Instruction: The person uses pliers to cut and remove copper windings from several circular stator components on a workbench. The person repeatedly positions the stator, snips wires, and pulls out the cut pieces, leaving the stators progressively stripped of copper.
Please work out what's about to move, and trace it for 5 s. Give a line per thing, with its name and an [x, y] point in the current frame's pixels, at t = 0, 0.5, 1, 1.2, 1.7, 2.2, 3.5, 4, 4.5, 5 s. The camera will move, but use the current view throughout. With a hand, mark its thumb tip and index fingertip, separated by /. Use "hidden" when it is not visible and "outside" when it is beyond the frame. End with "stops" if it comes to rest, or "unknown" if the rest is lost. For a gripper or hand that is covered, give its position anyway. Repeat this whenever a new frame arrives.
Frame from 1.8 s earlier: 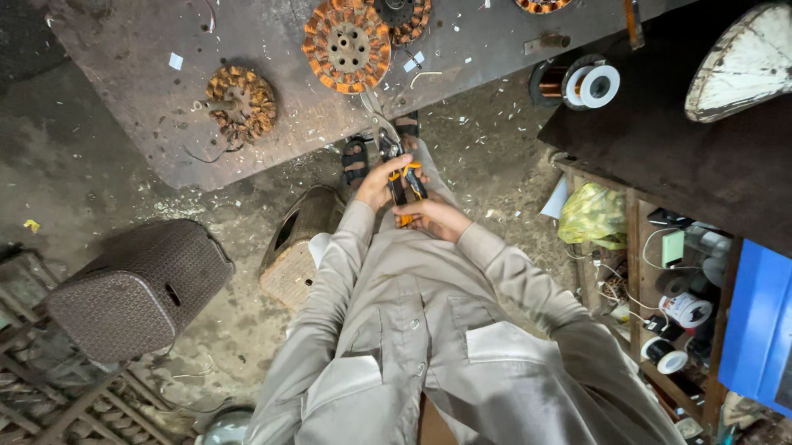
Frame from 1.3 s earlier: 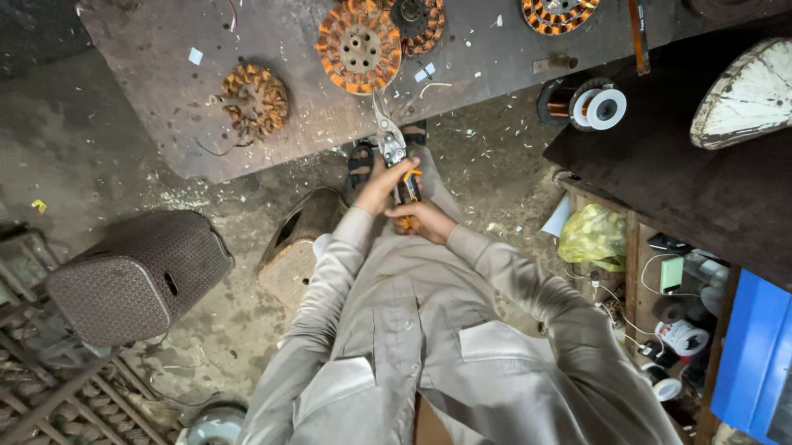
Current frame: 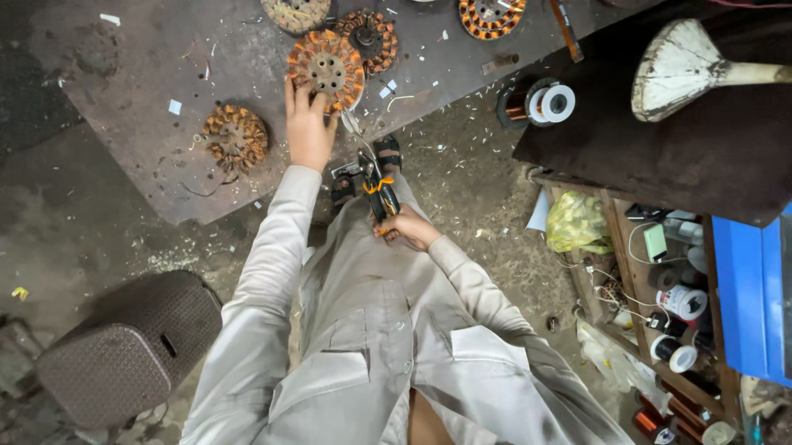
black and orange snips: [371, 171] [371, 163] [362, 184] [370, 171] [377, 181] [359, 171] [372, 172] [346, 183] [336, 185] [349, 188]
large copper-wound stator: [325, 72] [327, 77] [341, 76] [346, 78] [352, 80] [350, 72] [340, 89] [350, 85] stops
left hand: [334, 121]/[328, 106] [332, 117]/[331, 111] [333, 123]/[335, 119] [338, 126]/[336, 120] [340, 124]/[338, 116] [339, 124]/[337, 111] [324, 107]/[277, 105] [324, 164]/[344, 163] [340, 183]/[343, 194] [361, 194]/[364, 199]
right hand: [379, 227]/[374, 222] [380, 208]/[373, 209] [362, 229]/[373, 234] [382, 220]/[381, 220] [389, 225]/[387, 226] [361, 223]/[364, 228] [384, 215]/[379, 209] [362, 228]/[352, 220] [329, 226]/[330, 230] [346, 238]/[351, 241]

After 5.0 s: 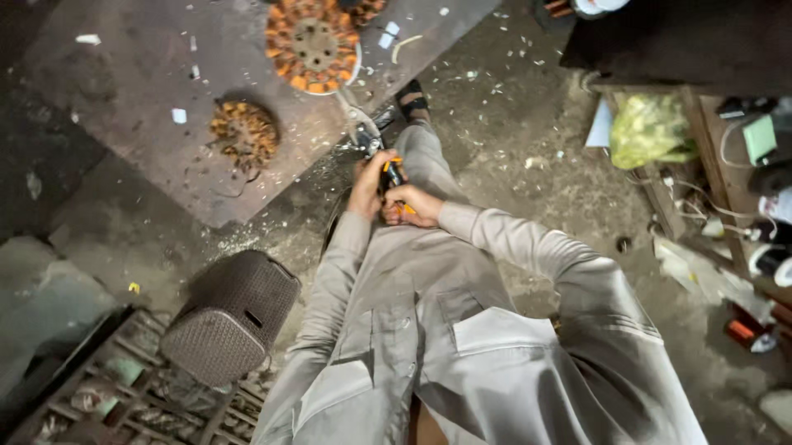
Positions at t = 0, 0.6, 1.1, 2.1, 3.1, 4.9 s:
black and orange snips: [376, 151] [397, 159] [554, 188] [683, 198] [668, 233] [634, 251]
left hand: [390, 154]/[395, 158] [403, 147]/[415, 150] [546, 197]/[554, 185] [680, 163]/[671, 158] [726, 103]/[733, 90] [657, 108]/[652, 105]
right hand: [388, 203]/[394, 205] [408, 207]/[405, 199] [537, 238]/[537, 208] [690, 201]/[689, 186] [673, 229]/[665, 223] [636, 245]/[632, 241]

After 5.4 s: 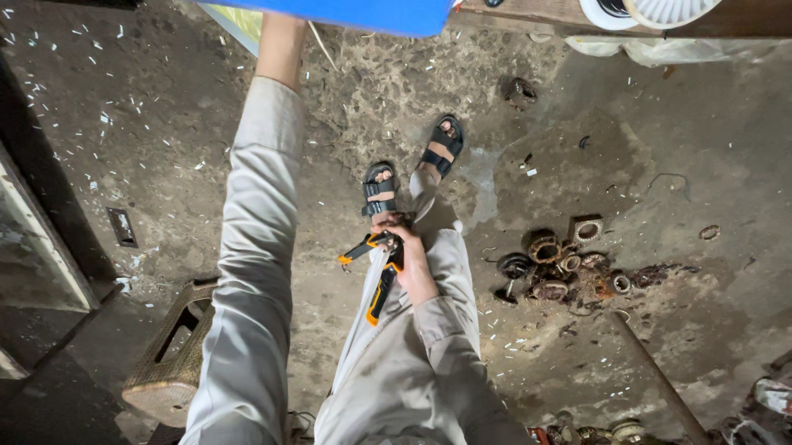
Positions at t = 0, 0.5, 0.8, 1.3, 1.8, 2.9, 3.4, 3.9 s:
black and orange snips: [387, 247] [398, 230] [396, 218] [421, 198] [414, 204] [366, 213] [365, 208] [374, 202]
black power bank: [611, 52] [611, 52] [611, 52] [611, 52] [595, 30] [484, 19] [459, 2] outside
white charging cable: [522, 89] [522, 89] [522, 89] [522, 89] [522, 89] [466, 109] [436, 74] [471, 49]
right hand: [387, 224]/[387, 218] [406, 207]/[408, 203] [404, 199]/[399, 199] [399, 195]/[393, 192] [400, 199]/[400, 202] [373, 193]/[385, 187] [371, 191]/[381, 185] [375, 189]/[384, 191]

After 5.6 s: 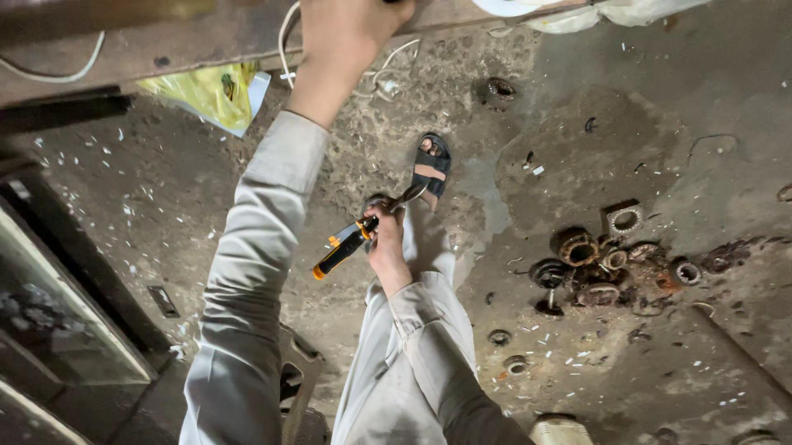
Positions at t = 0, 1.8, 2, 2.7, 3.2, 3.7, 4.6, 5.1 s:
black and orange snips: [369, 222] [360, 206] [351, 195] [306, 338] [233, 431] [275, 275] [257, 207] outside
right hand: [373, 210]/[384, 204] [371, 186]/[370, 182] [370, 177]/[364, 174] [313, 400]/[289, 360] [313, 394]/[286, 386] [324, 288]/[325, 269] [329, 230]/[335, 220] [7, 263]/outside

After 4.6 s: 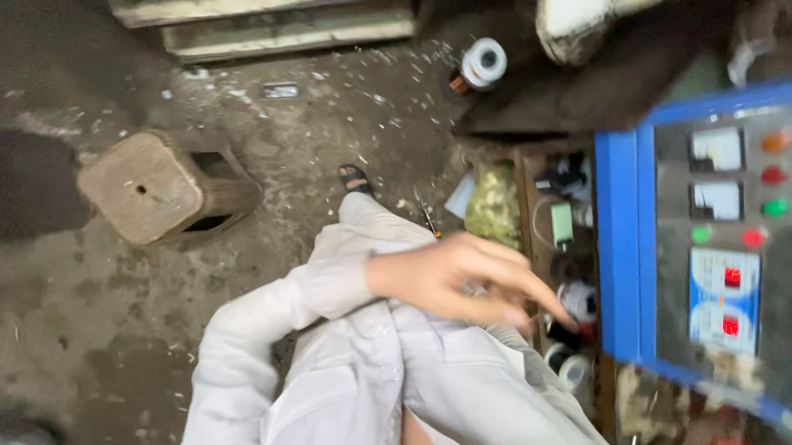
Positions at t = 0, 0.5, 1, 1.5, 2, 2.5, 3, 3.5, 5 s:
black and orange snips: [428, 218] [344, 32] outside outside outside outside outside outside outside
left hand: [482, 287]/[504, 274] outside outside outside outside outside outside outside outside
right hand: [434, 261]/[437, 262] [360, 74]/[364, 69] outside [307, 3]/[310, 4] outside/[298, 2] outside outside/[292, 6] outside [252, 3]/[252, 9]

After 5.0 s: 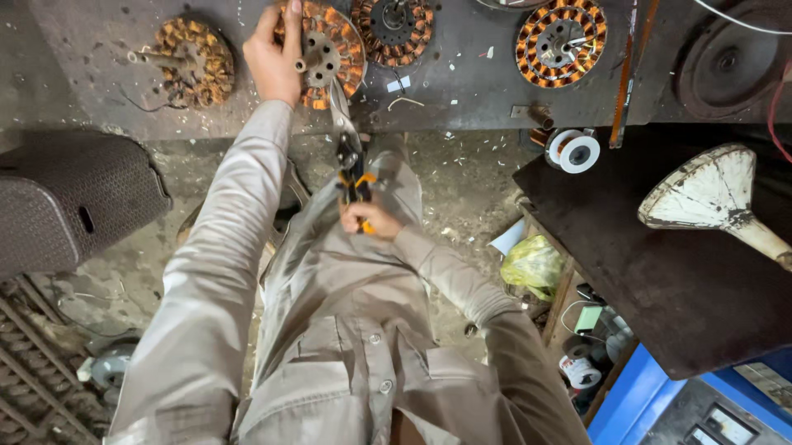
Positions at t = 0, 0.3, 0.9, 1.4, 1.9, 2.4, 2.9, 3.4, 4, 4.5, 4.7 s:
black and orange snips: [351, 158] [370, 178] [367, 158] [382, 140] [356, 151] [368, 158] [371, 144] [369, 169] [375, 154] [402, 131] [402, 135]
large copper-wound stator: [322, 56] [306, 51] [296, 52] [308, 38] [308, 29] [310, 42] [304, 34] [297, 15] [296, 36] [311, 39] [320, 43]
left hand: [293, 2]/[283, 5] [274, 3]/[274, 9] [265, 6]/[271, 13] outside/[272, 2] outside/[277, 3] outside outside/[270, 7] [245, 0]/[248, 5] outside outside outside
right hand: [352, 212]/[350, 211] [389, 226]/[389, 219] [379, 209]/[369, 194] [399, 191]/[394, 167] [372, 213]/[355, 199] [394, 213]/[381, 200] [388, 195]/[379, 194] [369, 218]/[362, 203] [388, 212]/[376, 199] [419, 174]/[406, 156] [427, 169]/[414, 150]

